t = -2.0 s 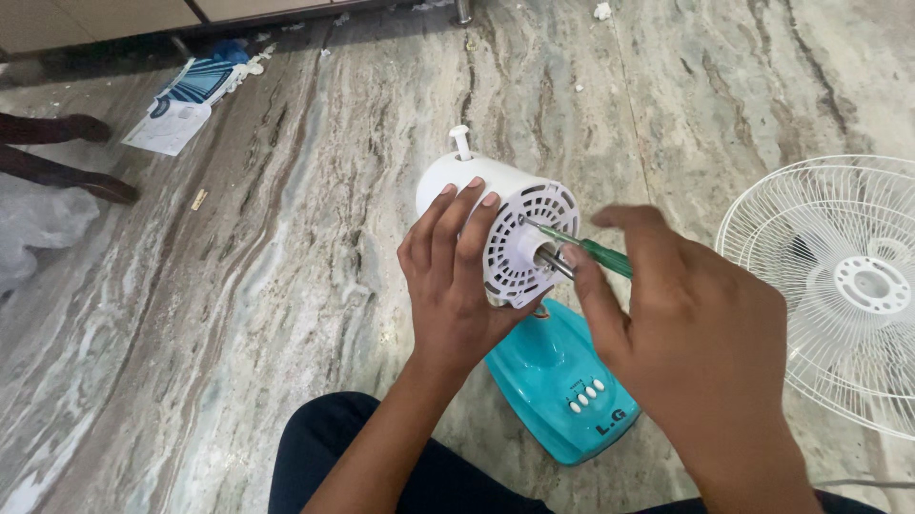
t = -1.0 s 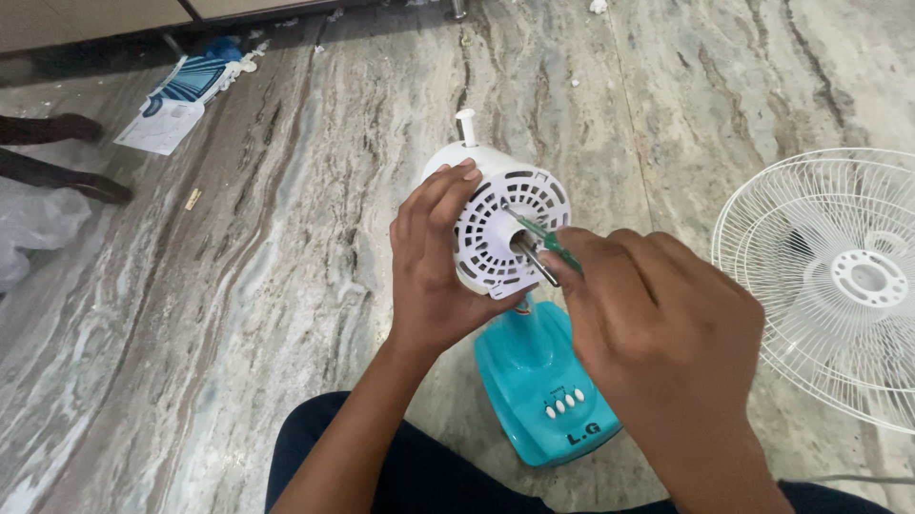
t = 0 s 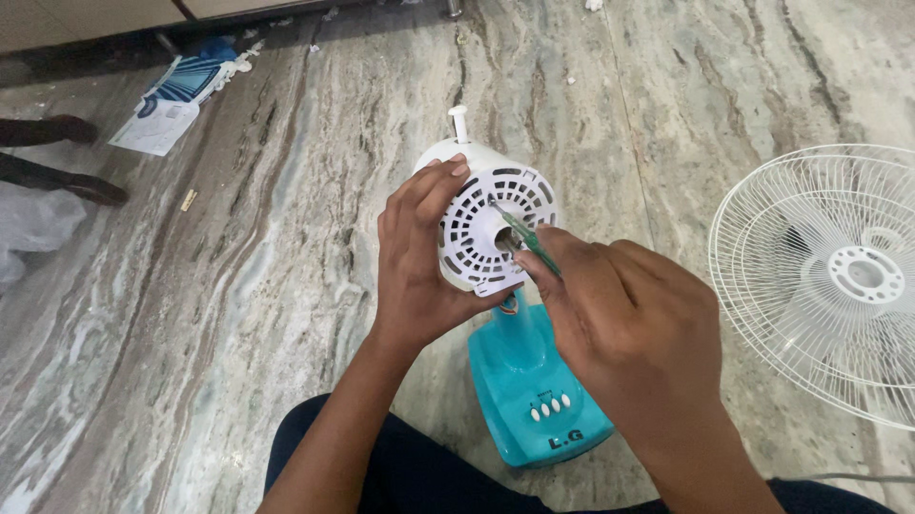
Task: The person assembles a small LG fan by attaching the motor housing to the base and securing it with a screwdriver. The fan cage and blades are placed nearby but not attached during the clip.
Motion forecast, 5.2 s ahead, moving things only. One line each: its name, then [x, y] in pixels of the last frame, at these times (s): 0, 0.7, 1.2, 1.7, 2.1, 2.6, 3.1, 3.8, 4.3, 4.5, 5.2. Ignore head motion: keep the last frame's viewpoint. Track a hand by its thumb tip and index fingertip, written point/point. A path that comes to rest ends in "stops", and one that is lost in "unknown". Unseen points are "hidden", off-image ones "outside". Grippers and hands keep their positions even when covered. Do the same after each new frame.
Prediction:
table fan body with white motor housing and teal base: [492, 240] [490, 235] [485, 229] [470, 225] [462, 224] [465, 225] [455, 217] [462, 221] [453, 224] stops
green screwdriver: [532, 240] [781, 214] [632, 258] [631, 267] [650, 263] [621, 268] [622, 271] [618, 214] [571, 195] [566, 201] [567, 213]
small metal screw: [492, 201] [487, 194] [480, 192] [460, 188] [450, 189] [453, 188] [444, 180] [450, 186] [438, 190] stops
small metal screw: hidden hidden hidden hidden hidden hidden hidden [589, 218] [513, 193] [509, 194] [502, 192]
left hand: [519, 282]/[461, 172] [523, 269]/[456, 169] [522, 260]/[447, 163] [509, 265]/[429, 163] [504, 266]/[416, 165] [509, 264]/[420, 166] [498, 263]/[409, 163] [511, 261]/[414, 168] [502, 262]/[402, 172] stops
right hand: [527, 268]/[550, 240] [802, 151]/[770, 180] [622, 265]/[633, 258] [630, 274]/[632, 266] [644, 268]/[649, 256] [606, 277]/[615, 265] [610, 275]/[619, 267] [592, 217]/[593, 213] [520, 204]/[523, 187] [514, 204]/[515, 186] [516, 207]/[511, 184]

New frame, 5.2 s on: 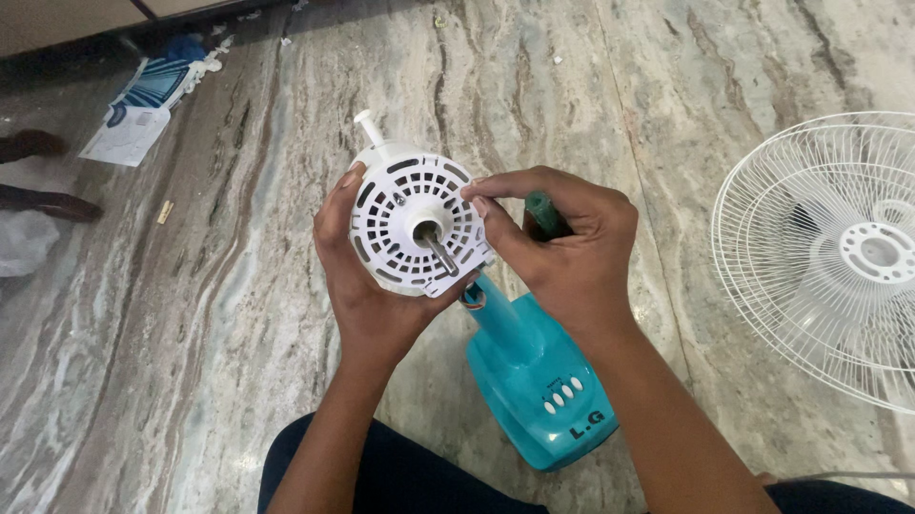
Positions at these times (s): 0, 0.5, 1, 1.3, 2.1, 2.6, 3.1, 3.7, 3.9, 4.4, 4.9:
table fan body with white motor housing and teal base: [420, 234] [425, 234] [422, 234] [423, 234] [427, 238] [435, 241] [444, 235] stops
green screwdriver: [543, 216] [556, 204] [532, 219] [527, 221] [544, 191] [535, 194] [588, 175] [592, 211] [576, 220] [564, 222] [558, 223]
small metal screw: [399, 200] [407, 201] [405, 200] [407, 201] [413, 207] [424, 211] [438, 203] [444, 200] [440, 204] [434, 201] [442, 204]
small metal screw: [469, 197] [479, 192] [460, 208] [456, 208] [461, 215] [473, 216] [483, 205] stops
left hand: [477, 267]/[349, 184] [482, 269]/[358, 183] [482, 269]/[355, 182] [482, 268]/[359, 184] [484, 274]/[364, 188] [492, 274]/[381, 190] [501, 273]/[391, 189] [508, 262]/[397, 192] stops
right hand: [486, 212]/[478, 188] [487, 190]/[488, 180] [471, 221]/[466, 199] [467, 222]/[465, 202] [466, 231]/[484, 154] [478, 225]/[467, 169] [592, 122]/[545, 130] [589, 222]/[593, 197] [587, 240]/[578, 213] [565, 235]/[568, 210] [557, 240]/[565, 214]

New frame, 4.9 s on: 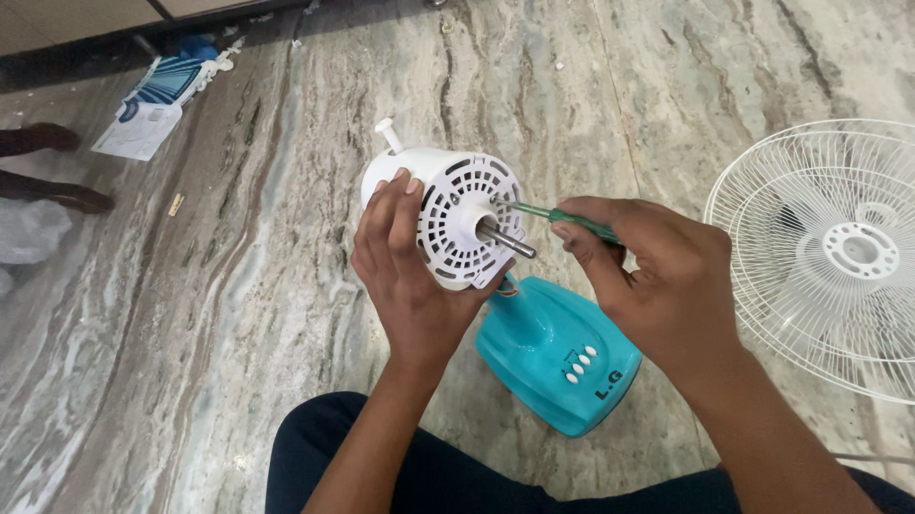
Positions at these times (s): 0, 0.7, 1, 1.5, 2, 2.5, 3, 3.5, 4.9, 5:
green screwdriver: [562, 217] [559, 218] [565, 215] [566, 215] [550, 221] [556, 226] [554, 224] [572, 234] [544, 222] [543, 223]
small metal screw: [455, 198] [459, 199] [457, 200] [465, 200] [450, 195] [464, 205] [469, 202] stops
left hand: [518, 255]/[415, 187] [522, 258]/[421, 192] [520, 254]/[419, 189] [526, 258]/[428, 189] [509, 249]/[415, 184] [518, 257]/[428, 192] [524, 261]/[433, 191] [522, 259]/[436, 190] stops
right hand: [561, 232]/[569, 209] [549, 235]/[581, 218] [562, 237]/[579, 209] [561, 227]/[584, 218] [550, 237]/[564, 217] [562, 234]/[576, 221] [562, 248]/[564, 225] [556, 250]/[564, 222] [554, 243]/[558, 227] [549, 244]/[557, 227]

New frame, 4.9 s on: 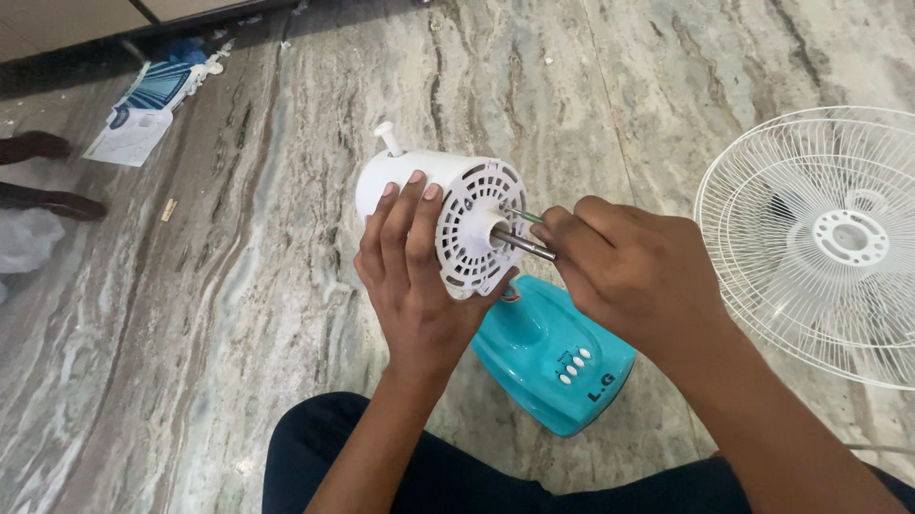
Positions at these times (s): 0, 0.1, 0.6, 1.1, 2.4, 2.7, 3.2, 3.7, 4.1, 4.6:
table fan body with white motor housing and teal base: [460, 233] [462, 233] [464, 232] [463, 232] [481, 229] [476, 222] [460, 218] [460, 235] [463, 233] [449, 217]
green screwdriver: [538, 220] [536, 221] [568, 237] [536, 218] [653, 218] [636, 227] [634, 235] [661, 153] [622, 114] [635, 126]
small metal screw: [467, 204] [468, 205] [468, 201] [467, 201] [495, 220] [486, 200] [462, 191] [455, 203] [458, 197] [440, 182]
small metal screw: hidden hidden hidden hidden [611, 230] [611, 230] [611, 230] [621, 142] [528, 126] [532, 148]
left hand: [522, 262]/[431, 193] [520, 260]/[433, 192] [519, 260]/[433, 188] [523, 262]/[432, 192] [532, 275]/[461, 211] [531, 260]/[448, 190] [518, 252]/[422, 177] [514, 268]/[418, 187] [501, 281]/[424, 171] [499, 258]/[407, 158]
right hand: [549, 240]/[552, 224] [543, 242]/[551, 225] [547, 252]/[555, 235] [548, 246]/[548, 225] [636, 221]/[640, 210] [622, 248]/[633, 220] [628, 242]/[633, 239] [632, 151]/[634, 153] [544, 135]/[544, 125] [545, 175]/[548, 150]

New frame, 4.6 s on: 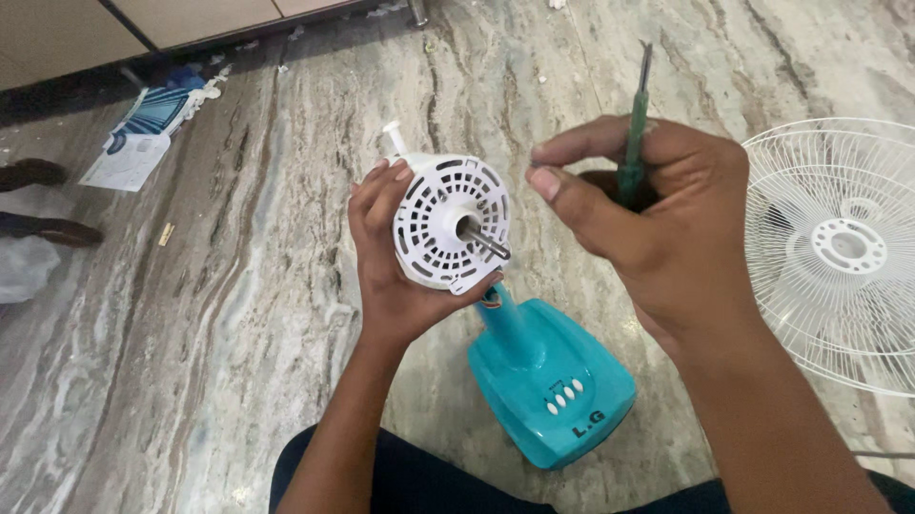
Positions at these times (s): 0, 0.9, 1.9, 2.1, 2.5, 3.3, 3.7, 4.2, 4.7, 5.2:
table fan body with white motor housing and teal base: [450, 231] [442, 263] [461, 267] [459, 270] [460, 268] [458, 268] [459, 269] [465, 269] [468, 271] [461, 272]
green screwdriver: [635, 140] [508, 343] [496, 330] [487, 321] [471, 315] [451, 309] [460, 308] [457, 314] [488, 340] [472, 297]
small metal screw: [535, 163] [449, 331] [457, 299] [448, 288] [443, 288] hidden hidden hidden [453, 286] [444, 283]
left hand: [500, 271]/[408, 174] [499, 290]/[388, 237] [488, 288]/[409, 244] [488, 289]/[408, 246] [479, 288]/[411, 247] [491, 288]/[411, 248] [491, 290]/[413, 249] [490, 293]/[417, 251] [511, 302]/[419, 249] [512, 301]/[412, 243]
right hand: [547, 188]/[549, 164] [450, 344]/[458, 326] [463, 311]/[468, 294] [463, 309]/[456, 285] [455, 310]/[450, 286] [462, 313]/[441, 285] [469, 315]/[448, 287] [461, 318]/[450, 290] [477, 340]/[489, 293] [495, 316]/[476, 290]

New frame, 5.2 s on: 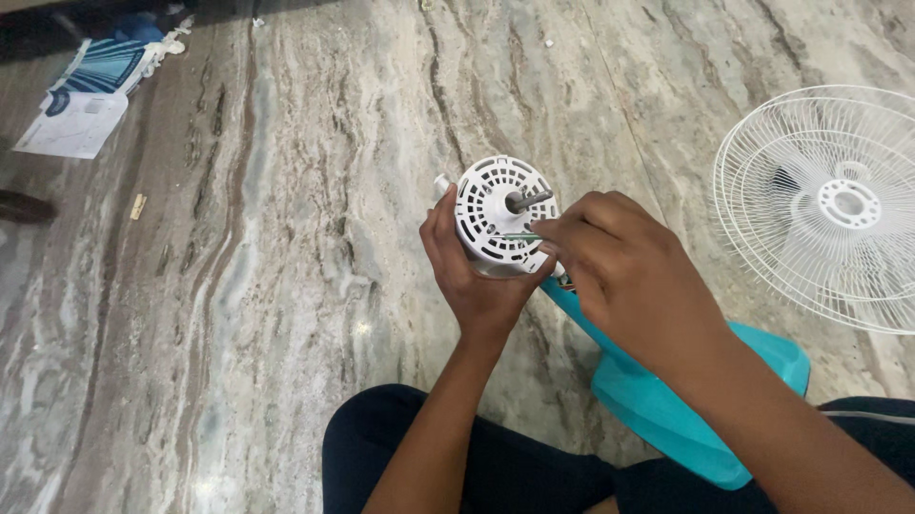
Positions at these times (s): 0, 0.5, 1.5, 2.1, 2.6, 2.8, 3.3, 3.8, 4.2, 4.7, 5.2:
green screwdriver: [535, 237] [514, 237] [522, 225] [511, 224] [512, 224] [507, 223] [530, 166] [501, 206] [495, 192] [494, 185] [509, 202]
left hand: [557, 247]/[456, 189] [556, 247]/[454, 192] [557, 243]/[455, 190] [557, 244]/[455, 191] [551, 245]/[453, 191] [554, 245]/[452, 191] [549, 246]/[453, 191] [527, 230]/[453, 191] [528, 233]/[458, 192] [529, 236]/[457, 193] [544, 238]/[458, 191]
right hand: [560, 256]/[540, 229] [547, 270]/[524, 233] [555, 238]/[530, 221] [554, 235]/[520, 220] [551, 245]/[524, 209] [535, 241]/[536, 220] [547, 216]/[518, 212] [507, 245]/[501, 235] [502, 240]/[512, 224] [501, 246]/[513, 215] [524, 247]/[514, 230]

